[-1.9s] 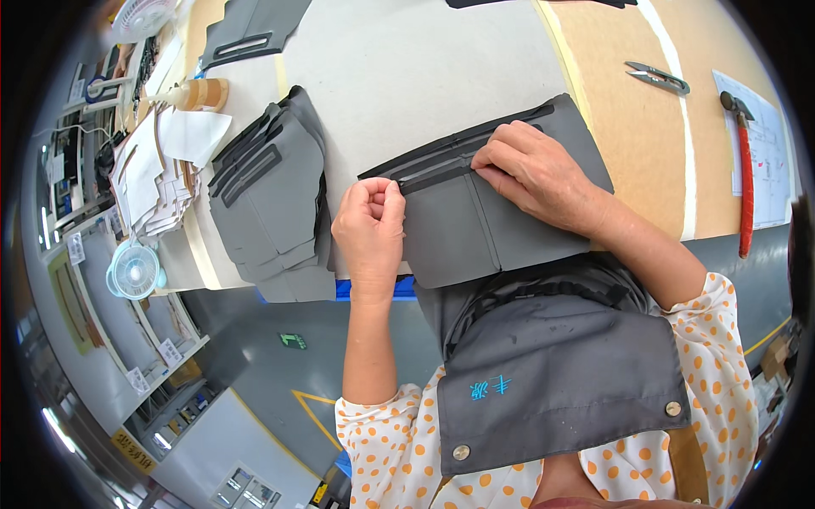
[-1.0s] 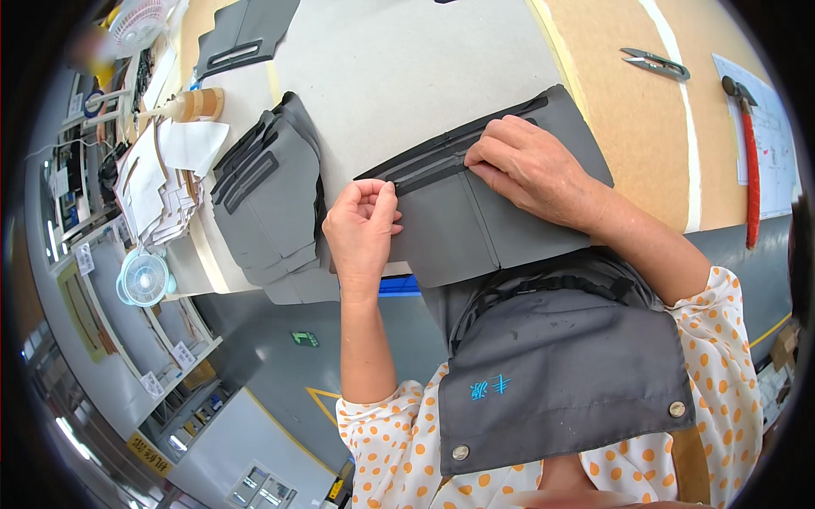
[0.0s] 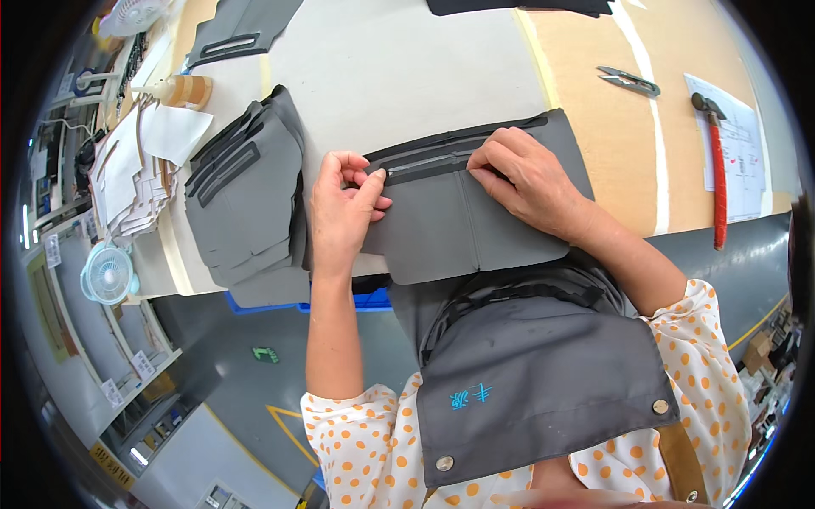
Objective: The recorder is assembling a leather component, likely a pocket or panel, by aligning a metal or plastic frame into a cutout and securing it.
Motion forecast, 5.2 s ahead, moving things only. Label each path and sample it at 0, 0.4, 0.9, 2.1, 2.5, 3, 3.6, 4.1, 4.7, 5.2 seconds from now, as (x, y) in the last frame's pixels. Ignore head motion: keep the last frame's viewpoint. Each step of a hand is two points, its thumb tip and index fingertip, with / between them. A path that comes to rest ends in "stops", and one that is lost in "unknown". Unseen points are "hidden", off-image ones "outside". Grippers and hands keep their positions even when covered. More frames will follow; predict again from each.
left hand: (380, 170)/(362, 165) (386, 164)/(372, 158) (400, 142)/(385, 126) (418, 156)/(405, 150) (444, 203)/(446, 192) (439, 218)/(448, 196) (440, 219)/(422, 179) (438, 226)/(418, 183) (398, 208)/(410, 171) (385, 215)/(405, 178)
right hand: (478, 174)/(480, 167) (443, 161)/(441, 153) (446, 165)/(450, 156) (501, 188)/(490, 165) (505, 187)/(491, 172) (507, 181)/(505, 164) (452, 174)/(449, 162) (446, 180)/(427, 167) (461, 190)/(420, 170) (456, 190)/(418, 171)

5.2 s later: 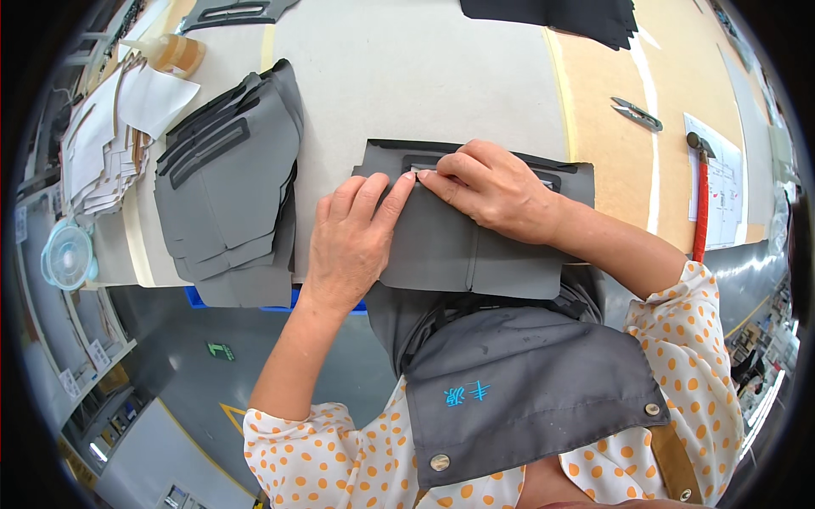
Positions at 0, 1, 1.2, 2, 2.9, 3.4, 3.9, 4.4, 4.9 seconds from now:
grey leather panel with black-framed slot: (478, 218) (469, 218) (466, 217) (465, 224) (465, 226) stops
left hand: (378, 214)/(407, 178) (391, 215)/(410, 175) (394, 214)/(418, 175) (411, 219)/(434, 179) (433, 228)/(455, 186) unknown
right hand: (458, 196)/(424, 172) (458, 193)/(433, 179) (463, 192)/(437, 176) (472, 197)/(460, 183) (490, 208)/(476, 191) (500, 212)/(480, 195) (508, 216)/(485, 197) stops

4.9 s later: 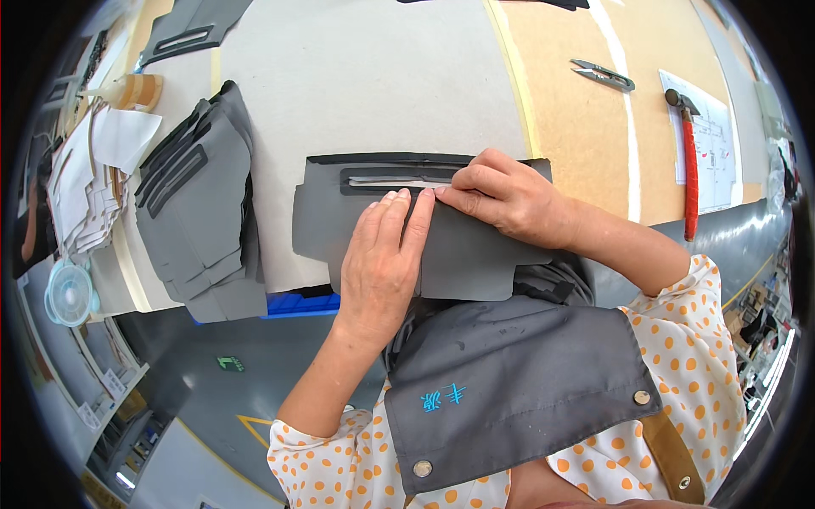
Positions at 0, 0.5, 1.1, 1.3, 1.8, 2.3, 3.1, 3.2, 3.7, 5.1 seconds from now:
grey leather panel with black-framed slot: (424, 224) (417, 230) (415, 231) (415, 229) (411, 225) (397, 218) stops
left hand: (402, 236)/(426, 189) (398, 246)/(424, 199) (414, 248)/(436, 201) (423, 244)/(444, 199) (443, 243)/(458, 200) (431, 232)/(441, 187) (443, 239)/(458, 194) (444, 239)/(459, 194) (444, 245)/(465, 203) (379, 239)/(408, 195)
right hand: (475, 207)/(445, 189) (484, 220)/(453, 194) (487, 217)/(456, 200) (493, 213)/(464, 197) (498, 210)/(478, 201) (487, 201)/(470, 189) (503, 201)/(481, 192) (505, 201)/(481, 191) (519, 215)/(483, 198) (459, 214)/(432, 190)

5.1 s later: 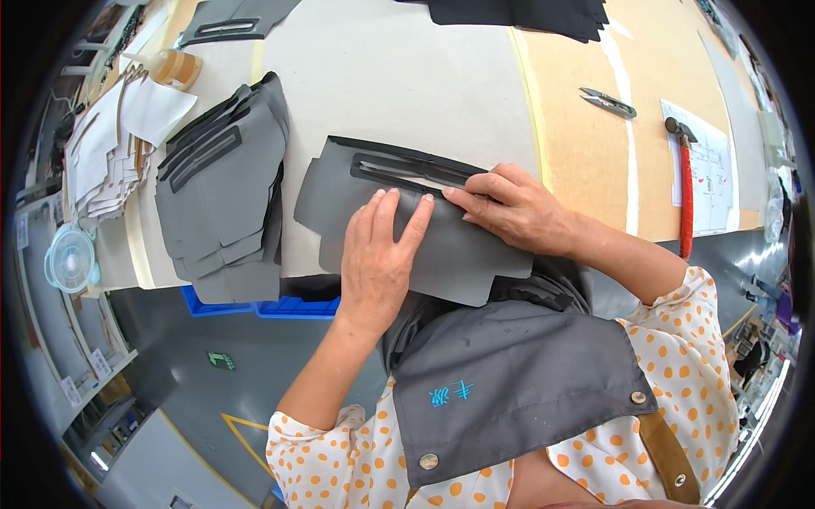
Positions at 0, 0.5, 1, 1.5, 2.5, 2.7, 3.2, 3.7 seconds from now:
grey leather panel with black-framed slot: (413, 219) (414, 216) (424, 211) (415, 181) (413, 149) (411, 150) (437, 147) (440, 148)
left hand: (395, 238)/(427, 198) (392, 229)/(429, 188) (393, 213)/(445, 196) (390, 160)/(401, 133) (366, 233)/(388, 199) (384, 225)/(410, 191) (375, 212)/(403, 174) (366, 228)/(381, 198)
right hand: (471, 220)/(449, 195) (466, 210)/(451, 191) (506, 165)/(495, 151) (505, 184)/(480, 163) (468, 193)/(433, 181) (470, 188)/(435, 179) (467, 189)/(445, 177) (433, 188)/(439, 182)

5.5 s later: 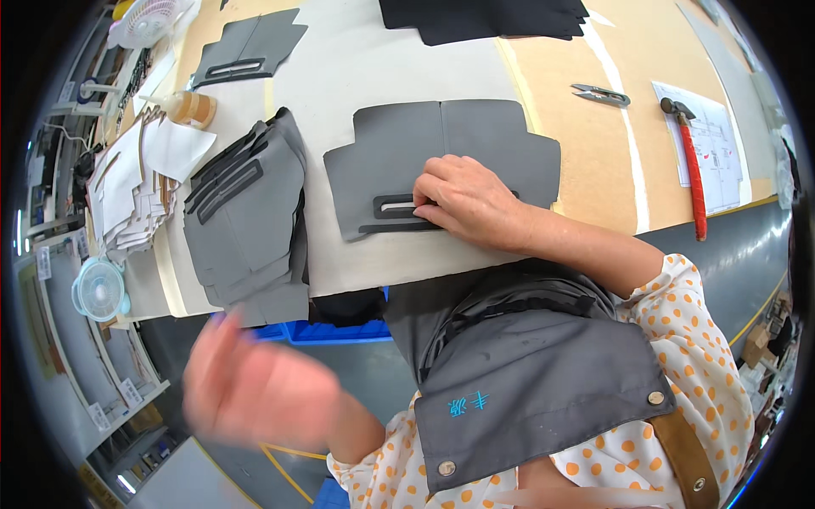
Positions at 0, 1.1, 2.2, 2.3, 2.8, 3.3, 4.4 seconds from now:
left hand: (247, 402)/(222, 357) (436, 251)/(433, 221) (427, 250)/(422, 223) (413, 251)/(406, 223) (404, 249)/(394, 221) (407, 249)/(396, 220) (405, 256)/(392, 222)
right hand: (424, 207)/(428, 203) (491, 246)/(474, 220) (480, 203)/(474, 197) (458, 207)/(451, 202) (424, 207)/(431, 206) (416, 215)/(414, 206) (420, 221)/(406, 211)

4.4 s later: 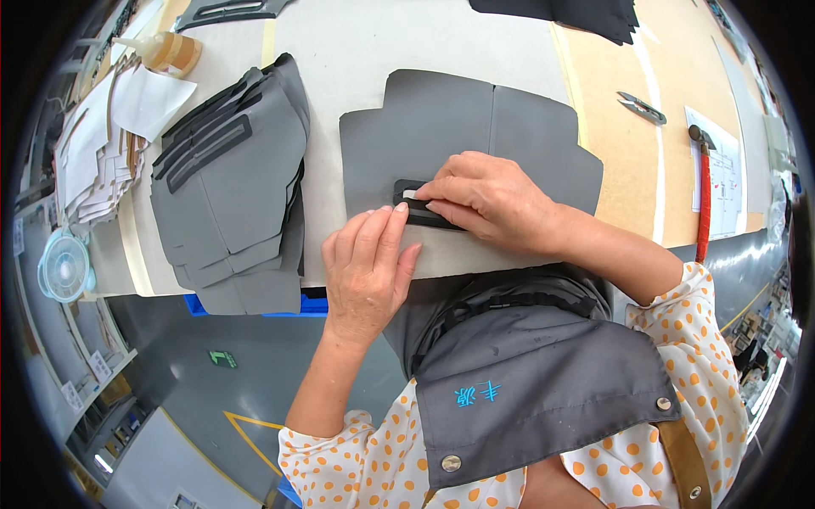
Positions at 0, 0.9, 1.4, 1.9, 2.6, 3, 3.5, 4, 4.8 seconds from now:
left hand: (412, 245)/(403, 207) (410, 245)/(404, 207) (398, 241)/(404, 202) (382, 245)/(400, 207) (375, 248)/(399, 208) (371, 252)/(399, 207) (364, 256)/(396, 211) (359, 255)/(392, 214) (350, 261)/(393, 214)
right hand: (438, 210)/(423, 197) (453, 216)/(419, 199) (451, 224)/(422, 200) (449, 226)/(427, 204) (450, 228)/(426, 203) (447, 228)/(423, 203) (447, 230)/(421, 205) stops

